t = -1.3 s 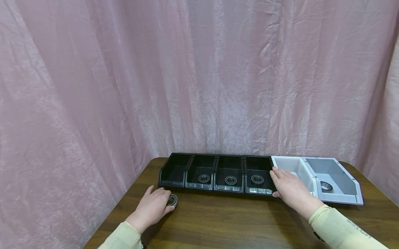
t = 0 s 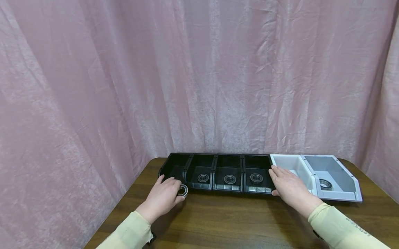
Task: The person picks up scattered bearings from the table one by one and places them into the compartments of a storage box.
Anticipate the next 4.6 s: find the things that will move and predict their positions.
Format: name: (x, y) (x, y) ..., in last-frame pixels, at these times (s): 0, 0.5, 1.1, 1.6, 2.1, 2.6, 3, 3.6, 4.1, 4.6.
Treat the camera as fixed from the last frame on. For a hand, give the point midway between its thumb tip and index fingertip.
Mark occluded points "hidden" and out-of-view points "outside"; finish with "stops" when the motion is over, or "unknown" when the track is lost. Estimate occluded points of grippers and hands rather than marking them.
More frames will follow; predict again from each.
round metal ball bearing: (181, 190) (182, 184) (179, 176) (175, 171) (175, 169) (176, 169) (178, 170) (178, 172) (178, 177) (179, 179)
left hand: (180, 193) (180, 185) (178, 177) (174, 172) (174, 169) (175, 169) (176, 170) (177, 172) (178, 178) (176, 180)

